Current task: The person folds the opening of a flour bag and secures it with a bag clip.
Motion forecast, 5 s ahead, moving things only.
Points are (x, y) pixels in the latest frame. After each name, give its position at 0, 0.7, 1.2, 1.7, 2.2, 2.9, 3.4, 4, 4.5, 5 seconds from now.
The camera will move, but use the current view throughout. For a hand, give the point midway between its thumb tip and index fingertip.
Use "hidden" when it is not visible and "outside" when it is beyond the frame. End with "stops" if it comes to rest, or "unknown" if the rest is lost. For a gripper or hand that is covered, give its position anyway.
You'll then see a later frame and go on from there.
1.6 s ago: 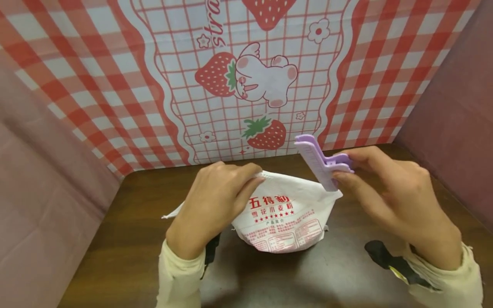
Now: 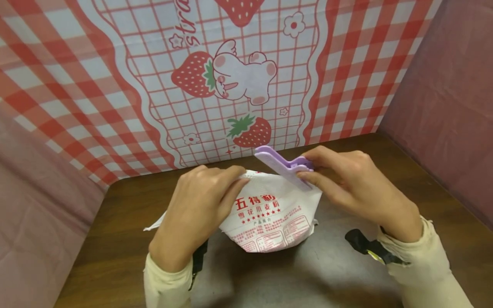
left hand: (251, 178) (254, 178) (251, 179) (241, 182) (243, 184) (245, 182) (247, 182) (245, 182) (255, 185) (287, 238)
right hand: (303, 174) (298, 183) (293, 178) (288, 179) (290, 185) (290, 186) (291, 188) (288, 187) (290, 187) (321, 200)

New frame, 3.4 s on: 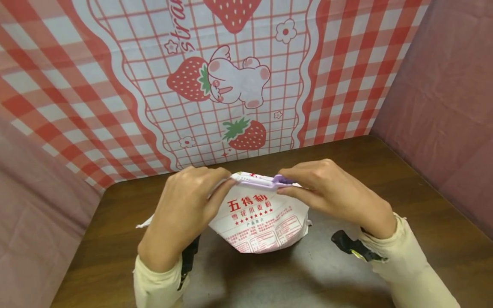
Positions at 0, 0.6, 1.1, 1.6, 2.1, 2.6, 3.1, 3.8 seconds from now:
left hand: (239, 183) (238, 183) (247, 185) (276, 236) (236, 255) (245, 241) (252, 236) unknown
right hand: (282, 189) (280, 188) (281, 187) (310, 200) (309, 249) (302, 236) (298, 227) unknown

